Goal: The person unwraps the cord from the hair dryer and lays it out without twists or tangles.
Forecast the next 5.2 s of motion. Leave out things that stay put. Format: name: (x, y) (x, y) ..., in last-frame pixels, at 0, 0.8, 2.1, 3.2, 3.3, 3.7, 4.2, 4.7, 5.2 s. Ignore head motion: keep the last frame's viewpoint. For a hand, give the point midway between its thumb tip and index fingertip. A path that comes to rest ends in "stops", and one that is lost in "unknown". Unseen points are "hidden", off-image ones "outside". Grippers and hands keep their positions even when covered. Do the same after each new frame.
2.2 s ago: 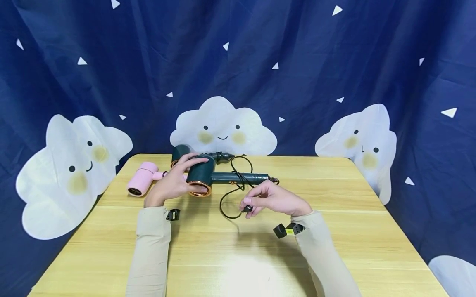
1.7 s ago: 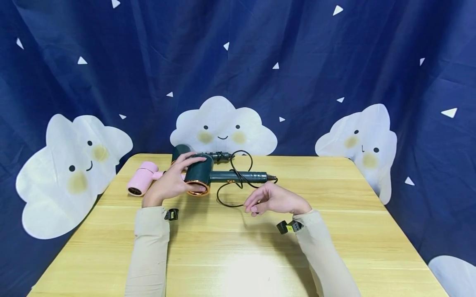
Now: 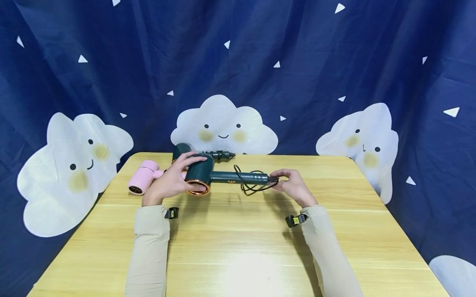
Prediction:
dark green hair dryer with black cord: (212, 176) (212, 176) (212, 176) (218, 183) (218, 183) (217, 183) (215, 181) (210, 177) (206, 174)
left hand: (203, 174) (204, 174) (203, 174) (210, 180) (211, 181) (211, 181) (208, 179) (202, 175) (197, 172)
right hand: (269, 181) (274, 168) (278, 162) (281, 163) (280, 162) (275, 158) (268, 165) (265, 181) (272, 185)

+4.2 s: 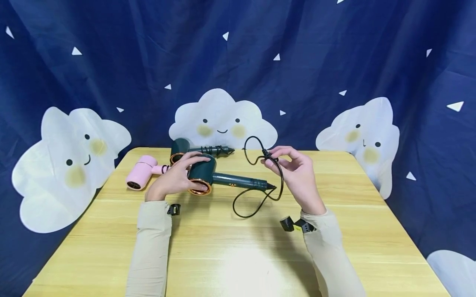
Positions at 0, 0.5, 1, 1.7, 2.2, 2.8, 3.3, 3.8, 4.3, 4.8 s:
dark green hair dryer with black cord: (213, 177) (208, 173) (205, 171) (199, 170) (200, 173) (186, 184) (178, 193) (172, 199) (168, 199) (168, 199)
left hand: (207, 175) (201, 171) (196, 169) (189, 167) (190, 171) (175, 183) (166, 192) (161, 198) stops
right hand: (267, 161) (264, 177) (271, 182) (303, 157) (323, 160) (351, 185) (374, 207) (372, 220) unknown

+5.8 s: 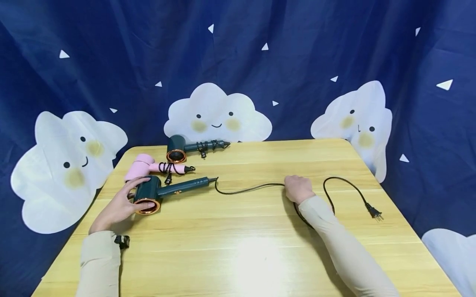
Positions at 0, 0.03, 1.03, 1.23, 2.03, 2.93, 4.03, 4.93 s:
dark green hair dryer with black cord: (161, 192) (161, 192) (158, 190) (149, 192) stops
pink hair dryer with black cord: (150, 167) (150, 167) (150, 167) (150, 167) (150, 167) (150, 167) (148, 170) (142, 154)
left hand: (148, 191) (148, 191) (140, 185) (129, 177) (100, 166) (108, 174) (123, 172) (118, 160)
right hand: (290, 191) (291, 190) (284, 178) (268, 170) (214, 153) (188, 161) (181, 167) (184, 152)

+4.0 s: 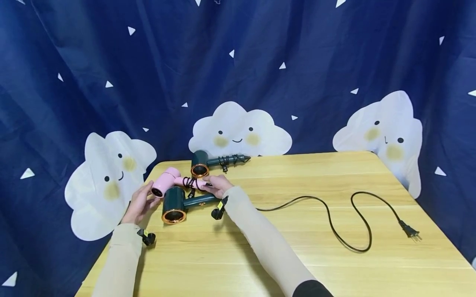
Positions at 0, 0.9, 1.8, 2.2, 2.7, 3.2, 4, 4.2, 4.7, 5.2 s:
pink hair dryer with black cord: (176, 181) (174, 165) (223, 155) (239, 158) (243, 168) (240, 173) (238, 175) (237, 175) (237, 174) (240, 176)
left hand: (153, 183) (150, 172) (202, 157) (221, 161) (234, 169) (236, 180) (234, 185) stops
right hand: (204, 179) (207, 165) (260, 153) (275, 157) (279, 164) (276, 168) (278, 166) (282, 165) (280, 178) (279, 180)

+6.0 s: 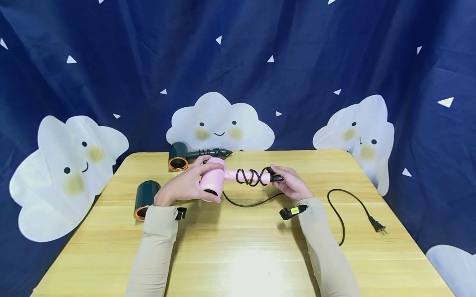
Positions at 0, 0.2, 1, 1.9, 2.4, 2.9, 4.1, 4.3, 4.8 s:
pink hair dryer with black cord: (225, 175) (225, 176) (225, 175) (219, 170) stops
left hand: (220, 185) (220, 185) (220, 185) (214, 180) stops
right hand: (269, 169) (272, 166) (272, 160) (267, 166) (263, 177) (260, 191) (253, 195) (255, 193) (258, 187)

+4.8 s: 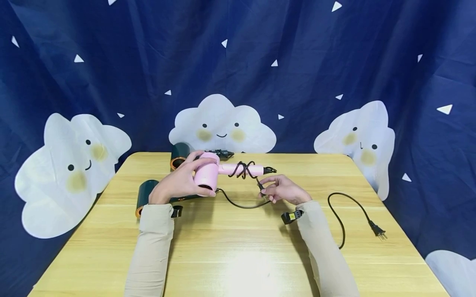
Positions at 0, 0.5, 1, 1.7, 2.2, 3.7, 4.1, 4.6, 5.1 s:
right hand: (260, 189) (265, 181) (273, 163) (272, 158) (271, 154) (250, 179) (245, 191) (246, 197) (258, 196)

